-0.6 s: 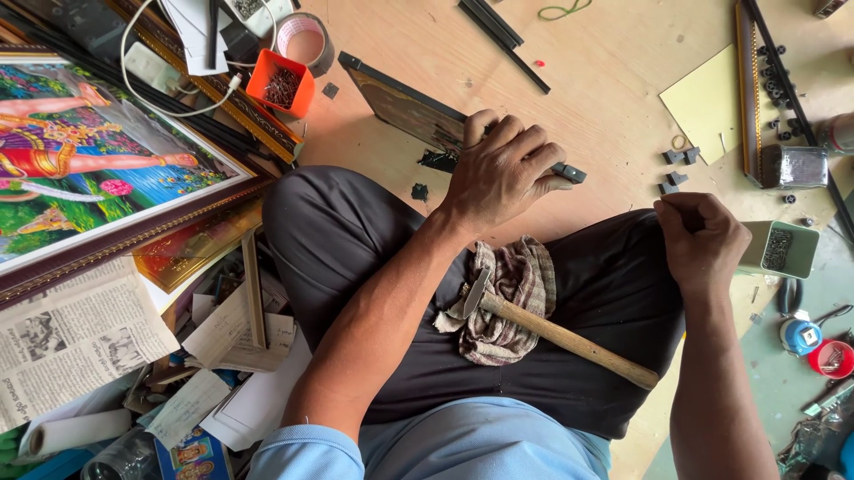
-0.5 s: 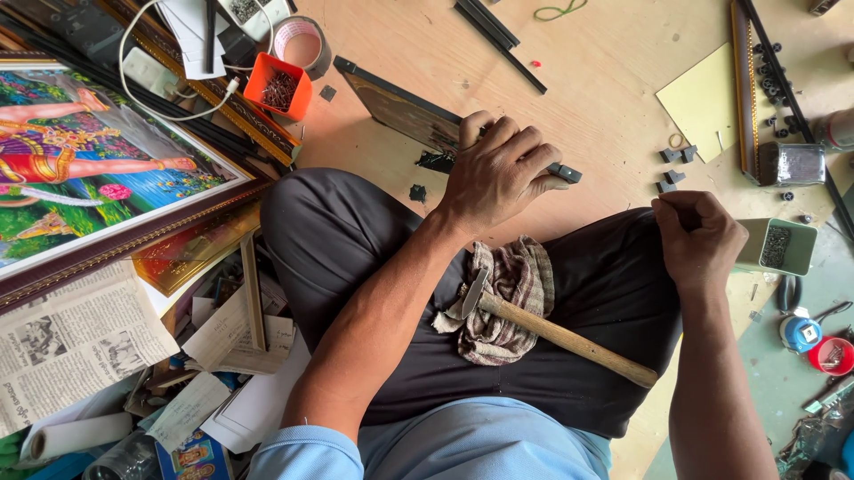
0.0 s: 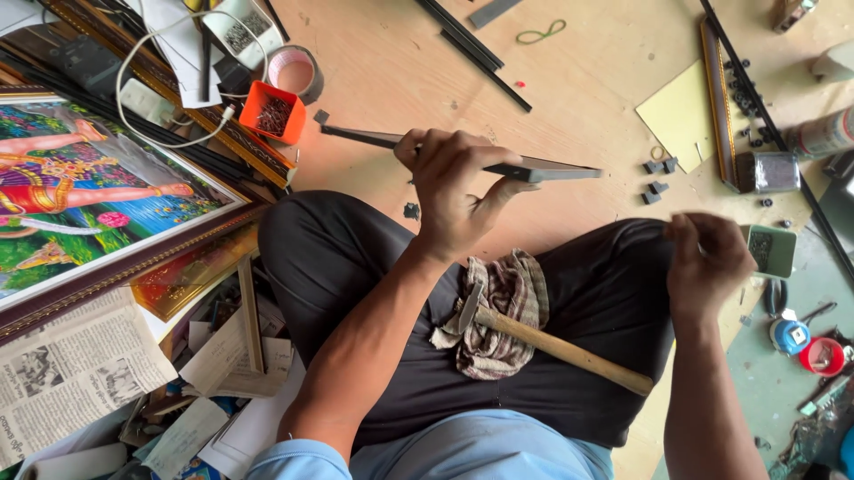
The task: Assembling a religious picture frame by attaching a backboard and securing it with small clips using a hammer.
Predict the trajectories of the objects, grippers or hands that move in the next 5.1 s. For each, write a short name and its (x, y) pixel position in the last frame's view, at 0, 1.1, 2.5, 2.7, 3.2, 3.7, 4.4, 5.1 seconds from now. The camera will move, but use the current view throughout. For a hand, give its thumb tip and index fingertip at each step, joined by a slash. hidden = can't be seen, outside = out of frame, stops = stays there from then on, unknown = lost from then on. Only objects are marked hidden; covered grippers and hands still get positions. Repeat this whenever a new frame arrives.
small black-edged picture frame: (483, 160) (532, 187) (584, 198) (571, 193) (570, 191) (566, 181) (571, 187) (652, 198)
wooden-handled hammer: (544, 341) (544, 341) (544, 341) (518, 329) (673, 214) (631, 145) (692, 158) (709, 345)
left hand: (540, 188)/(514, 162) (503, 159)/(503, 135) (496, 151)/(493, 149) (491, 146)/(488, 147) (496, 147)/(492, 150) (495, 149)/(491, 151) (490, 152)/(490, 137) (587, 173)/(591, 144)
right hand: (679, 220)/(679, 225) (512, 135)/(518, 139) (510, 291)/(507, 253) (511, 350)/(510, 310) (658, 266)/(655, 238) (656, 211)/(667, 170) (671, 251)/(673, 213) (694, 365)/(708, 362)

